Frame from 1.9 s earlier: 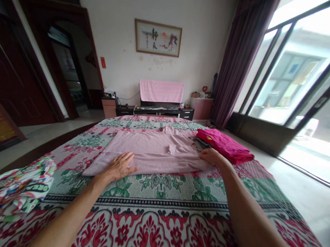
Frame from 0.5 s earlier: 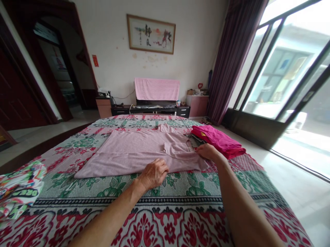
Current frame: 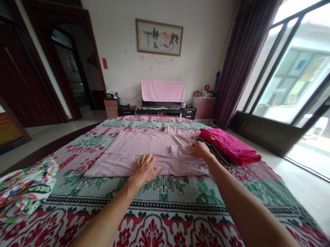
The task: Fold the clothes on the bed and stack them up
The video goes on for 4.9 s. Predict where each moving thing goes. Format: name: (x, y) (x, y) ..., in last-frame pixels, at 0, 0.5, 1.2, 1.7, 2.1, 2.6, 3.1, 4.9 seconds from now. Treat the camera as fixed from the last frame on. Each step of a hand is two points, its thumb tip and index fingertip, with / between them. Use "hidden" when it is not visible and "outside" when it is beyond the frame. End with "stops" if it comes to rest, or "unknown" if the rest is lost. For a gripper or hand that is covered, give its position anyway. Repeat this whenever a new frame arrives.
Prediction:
left hand: (160, 166)/(156, 159) (161, 167)/(156, 158) (161, 167)/(156, 158) (161, 167)/(156, 158) (161, 167)/(156, 158) (161, 167)/(155, 158) (161, 167)/(155, 158) (123, 156)/(115, 150)
right hand: (192, 146)/(193, 148) (195, 142)/(194, 142) (176, 141)/(176, 142) (189, 143)/(189, 144) (194, 144)/(194, 149) (197, 146)/(196, 150) (195, 145)/(195, 146) (180, 150)/(180, 143)

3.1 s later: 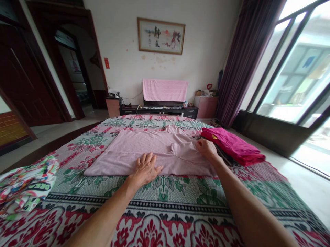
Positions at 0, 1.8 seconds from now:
left hand: (161, 167)/(155, 157) (123, 155)/(115, 149)
right hand: (196, 145)/(196, 146) (181, 150)/(181, 142)

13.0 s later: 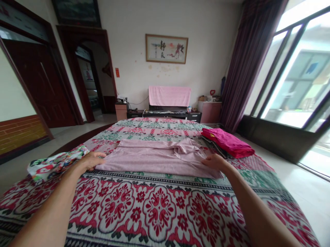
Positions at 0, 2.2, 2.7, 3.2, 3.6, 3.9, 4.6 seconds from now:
left hand: (105, 161)/(106, 157) (101, 165)/(104, 162) (112, 156)/(114, 153) unknown
right hand: (202, 162)/(208, 167) (209, 167)/(211, 167) (194, 160)/(192, 161) (187, 160)/(186, 162) (186, 159)/(183, 160) (170, 156)/(169, 159) (172, 156)/(171, 159)

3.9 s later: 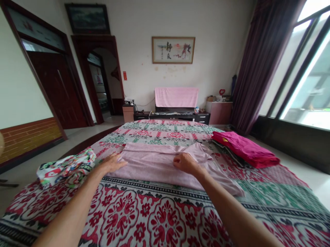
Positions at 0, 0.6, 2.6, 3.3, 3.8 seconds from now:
left hand: (125, 162)/(120, 157) (127, 165)/(119, 155) (183, 157)/(185, 159) (182, 156)/(187, 158) (183, 158)/(188, 161)

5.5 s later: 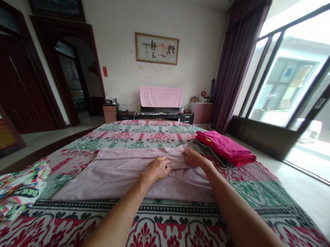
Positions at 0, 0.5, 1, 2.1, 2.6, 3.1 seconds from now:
pale pink T-shirt: (143, 172) (144, 172) (145, 173) (151, 172) stops
left hand: (171, 168)/(171, 164) (169, 168)/(163, 162) (157, 163)/(155, 161) (84, 176)/(78, 179) (74, 186)/(67, 189) (78, 176)/(83, 172)
right hand: (188, 158)/(182, 156) (186, 157)/(181, 154) (165, 162)/(160, 159) (116, 157)/(111, 156) (89, 158)/(100, 156) (104, 148)/(102, 150)

